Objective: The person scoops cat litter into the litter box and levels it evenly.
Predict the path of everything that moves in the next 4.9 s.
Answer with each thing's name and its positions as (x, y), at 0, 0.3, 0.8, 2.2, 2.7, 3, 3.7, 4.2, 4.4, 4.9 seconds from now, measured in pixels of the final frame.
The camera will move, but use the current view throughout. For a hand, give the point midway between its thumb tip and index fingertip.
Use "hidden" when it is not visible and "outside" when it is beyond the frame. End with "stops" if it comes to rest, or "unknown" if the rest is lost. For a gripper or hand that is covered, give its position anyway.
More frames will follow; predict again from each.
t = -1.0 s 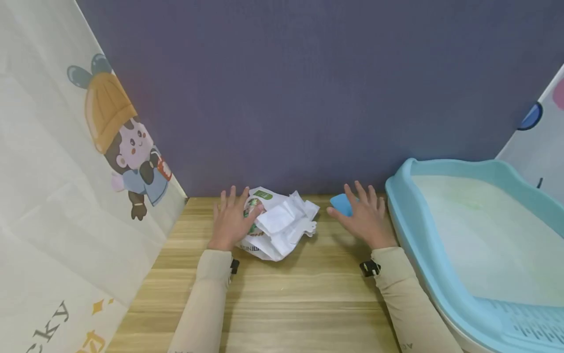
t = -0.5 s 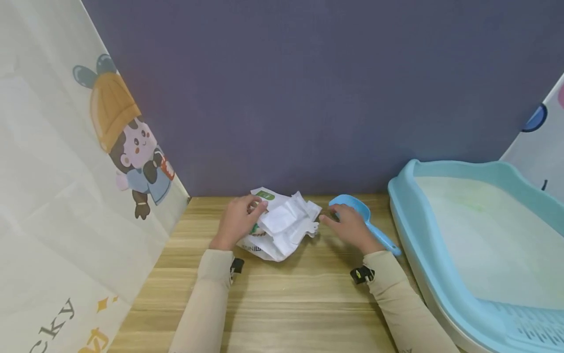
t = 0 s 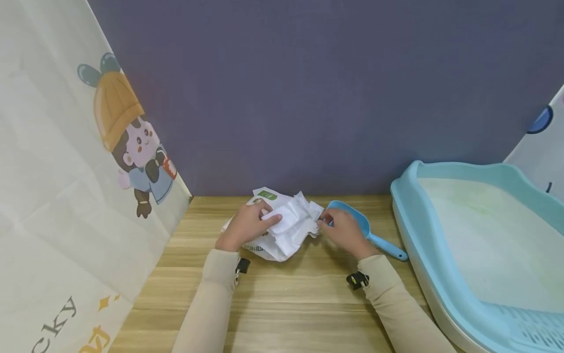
white bag clip: (308, 227) (307, 227) (305, 228) (310, 224) (312, 221) (314, 220) (323, 221) (328, 222) (331, 220) (334, 222)
right hand: (322, 223) (319, 227) (315, 232) (317, 227) (321, 224) (322, 224) (331, 222) (335, 221) stops

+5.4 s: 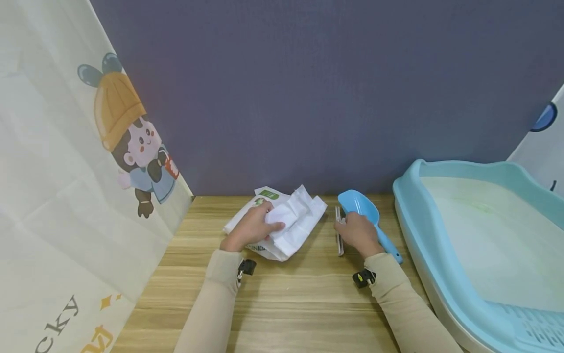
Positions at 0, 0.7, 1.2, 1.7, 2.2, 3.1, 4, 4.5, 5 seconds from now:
white bag clip: (339, 231) (339, 238) (343, 248) (352, 254) stops
blue plastic scoop: (366, 216) (366, 216) (366, 216) (366, 216) (366, 216) (366, 214) (355, 216) (355, 206) (346, 201)
left hand: (282, 223) (296, 225) (313, 239) (326, 245) (320, 246) (318, 247) (318, 249) (316, 249) (311, 245)
right hand: (346, 229) (340, 237) (344, 230) (357, 207) (341, 219) (379, 223) (379, 227) (374, 222) (368, 210)

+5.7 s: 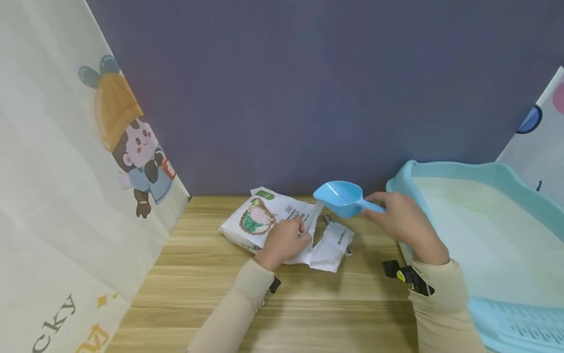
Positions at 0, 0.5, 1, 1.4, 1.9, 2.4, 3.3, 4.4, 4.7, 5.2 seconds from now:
white cat litter bag: (279, 227) (279, 225) (281, 227) (281, 226) (284, 221) (288, 217) (277, 231) (266, 236) stops
blue plastic scoop: (346, 200) (338, 221) (335, 231) (331, 231) (330, 223) (332, 217) (320, 243) (303, 248) stops
left hand: (306, 235) (303, 228) (304, 228) (304, 222) (301, 209) (306, 204) (298, 225) (287, 230) stops
right hand: (367, 209) (358, 226) (354, 236) (350, 237) (345, 225) (342, 222) (335, 244) (325, 256) stops

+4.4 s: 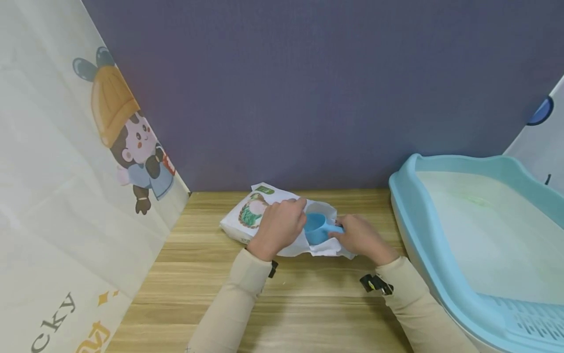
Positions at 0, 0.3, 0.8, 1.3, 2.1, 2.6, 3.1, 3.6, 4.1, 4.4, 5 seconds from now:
blue plastic scoop: (321, 228) (321, 227) (320, 226) (319, 226) (321, 227) (322, 228) (324, 226) (326, 221) (328, 219) (328, 217) (329, 214)
left hand: (301, 215) (301, 215) (303, 214) (302, 215) (300, 214) (299, 214) (300, 214) (298, 213) (296, 211) (293, 208) (292, 206)
right hand: (337, 237) (339, 236) (336, 235) (332, 236) (340, 241) (348, 246) (351, 244) (359, 238) (362, 233) stops

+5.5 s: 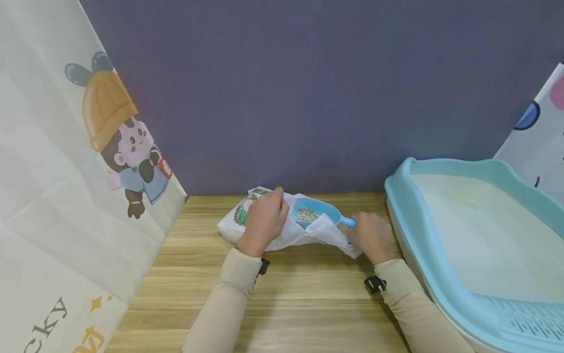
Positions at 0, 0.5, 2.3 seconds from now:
blue plastic scoop: (322, 215) (321, 216) (471, 188)
left hand: (282, 205) (279, 206) (297, 219)
right hand: (362, 232) (367, 231) (508, 207)

